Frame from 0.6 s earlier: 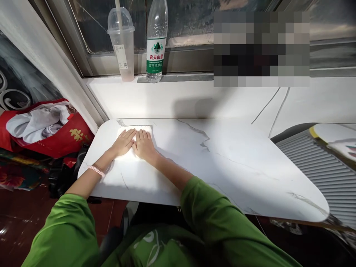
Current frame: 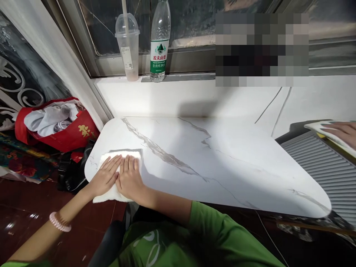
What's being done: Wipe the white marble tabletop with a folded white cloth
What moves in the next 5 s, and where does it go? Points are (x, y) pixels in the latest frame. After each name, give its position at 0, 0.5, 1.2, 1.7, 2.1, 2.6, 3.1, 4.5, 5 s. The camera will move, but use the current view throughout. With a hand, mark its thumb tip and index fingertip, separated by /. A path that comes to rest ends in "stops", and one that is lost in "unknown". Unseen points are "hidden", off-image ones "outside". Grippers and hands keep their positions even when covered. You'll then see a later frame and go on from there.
folded white cloth: (118, 176) (121, 130) (116, 162) (119, 171) (124, 157) (119, 133) (144, 173) (170, 173) (166, 132)
left hand: (117, 173)/(124, 159) (121, 128)/(125, 122) (116, 158)/(120, 147) (119, 166)/(124, 154) (124, 155)/(129, 145) (118, 130)/(121, 124) (144, 168)/(147, 155) (170, 167)/(171, 155) (166, 128)/(167, 122)
right hand: (116, 177)/(122, 159) (121, 129)/(124, 121) (115, 160)/(119, 147) (118, 170)/(123, 155) (122, 158)/(128, 146) (118, 134)/(122, 125) (145, 173)/(145, 157) (172, 169)/(169, 156) (168, 130)/(166, 122)

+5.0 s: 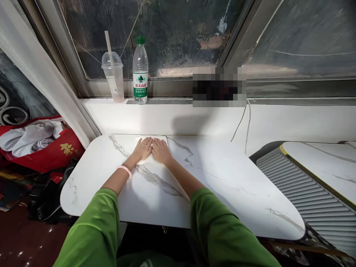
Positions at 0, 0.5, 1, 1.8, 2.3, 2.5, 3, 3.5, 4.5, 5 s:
folded white cloth: (152, 150) (187, 193) (178, 160) (249, 200) (226, 161) (218, 149) (223, 169) (210, 202) (171, 176) (166, 154)
left hand: (151, 147)/(153, 140) (191, 187)/(186, 171) (179, 154)/(179, 146) (255, 195)/(241, 177) (230, 157)/(223, 146) (222, 146)/(216, 138) (228, 164)/(222, 153) (215, 199)/(211, 181) (172, 172)/(172, 161) (166, 152)/(167, 144)
right hand: (154, 148)/(152, 141) (191, 191)/(183, 174) (181, 156)/(178, 148) (256, 195)/(238, 181) (233, 156)/(221, 149) (224, 146)/(216, 140) (229, 166)/(222, 157) (217, 201)/(209, 180) (174, 174)/(172, 161) (169, 153)/(167, 145)

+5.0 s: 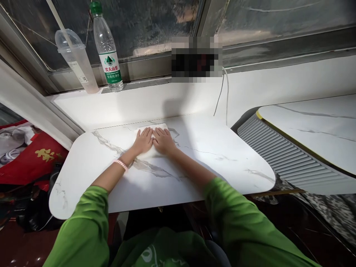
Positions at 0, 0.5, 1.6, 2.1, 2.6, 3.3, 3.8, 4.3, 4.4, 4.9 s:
folded white cloth: (152, 140) (153, 141) (136, 176) (136, 141) (90, 200) (104, 141) (109, 188) (124, 150) (128, 140) (138, 153)
left hand: (152, 139)/(152, 130) (152, 138)/(153, 131) (136, 172)/(139, 158) (134, 139)/(136, 130) (90, 197)/(93, 179) (103, 138)/(107, 131) (108, 186)/(110, 168) (123, 147)/(126, 138) (128, 138)/(130, 130) (138, 150)/(138, 140)
right hand: (154, 139)/(152, 132) (155, 139)/(153, 132) (137, 175)/(137, 160) (136, 140)/(136, 130) (87, 201)/(91, 179) (104, 140)/(106, 131) (107, 190)/(108, 171) (125, 148)/(125, 140) (129, 139)/(128, 132) (140, 152)/(138, 142)

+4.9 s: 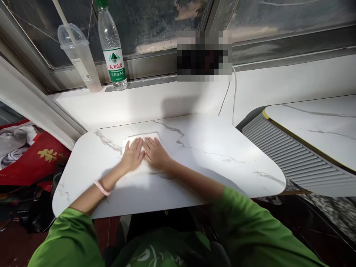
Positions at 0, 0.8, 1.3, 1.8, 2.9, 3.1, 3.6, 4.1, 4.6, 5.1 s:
folded white cloth: (142, 154) (155, 138) (168, 160) (184, 157) (238, 171) (224, 147) (208, 132) (208, 170) (188, 151) (179, 130)
left hand: (142, 151)/(142, 140) (155, 136)/(155, 127) (169, 155)/(168, 143) (187, 154)/(185, 142) (245, 167)/(235, 149) (228, 144)/(222, 132) (211, 131)/(208, 122) (215, 170)/(209, 154) (191, 148)/(189, 137) (180, 127)/(180, 119)
right hand: (144, 153)/(142, 142) (159, 135)/(155, 128) (173, 156)/(167, 145) (191, 154)/(185, 143) (246, 164)/(230, 152) (230, 142)/(219, 135) (214, 128)/(207, 121) (216, 168)/(208, 153) (193, 147)/(189, 136) (183, 127)/(180, 119)

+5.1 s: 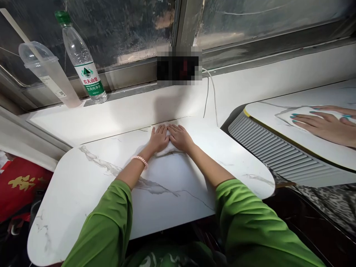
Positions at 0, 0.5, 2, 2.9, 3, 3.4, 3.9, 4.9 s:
folded white cloth: (167, 138) (168, 197) (143, 201) (115, 151) (114, 152) (117, 191) (104, 205) (77, 202)
left hand: (168, 136)/(166, 127) (170, 193)/(168, 173) (141, 193)/(144, 177) (113, 147)/(115, 140) (113, 149)/(115, 141) (115, 186)/(118, 171) (102, 198)/(105, 181) (76, 200)/(81, 183)
right hand: (171, 135)/(167, 127) (171, 193)/(166, 173) (143, 198)/(140, 178) (115, 148)/(114, 140) (115, 150)/(114, 141) (116, 189)/(116, 172) (103, 203)/(102, 183) (75, 207)/(79, 184)

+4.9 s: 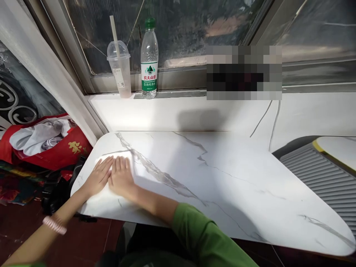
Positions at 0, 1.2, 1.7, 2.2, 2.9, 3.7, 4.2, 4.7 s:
folded white cloth: (110, 174) (135, 167) (151, 182) (159, 142) (196, 210) (193, 148) (222, 196) (263, 183)
left hand: (109, 172)/(115, 160) (134, 164)/(136, 154) (149, 175)/(153, 163) (159, 140)/(162, 134) (196, 207)/(197, 184) (193, 146)/(193, 137) (228, 192)/(218, 172) (267, 181)/(257, 163)
right hand: (108, 177)/(114, 160) (136, 167)/(134, 155) (151, 181)/(151, 164) (162, 142)/(160, 134) (203, 201)/(193, 186) (195, 144)/(192, 137) (227, 189)/(216, 173) (267, 176)/(256, 162)

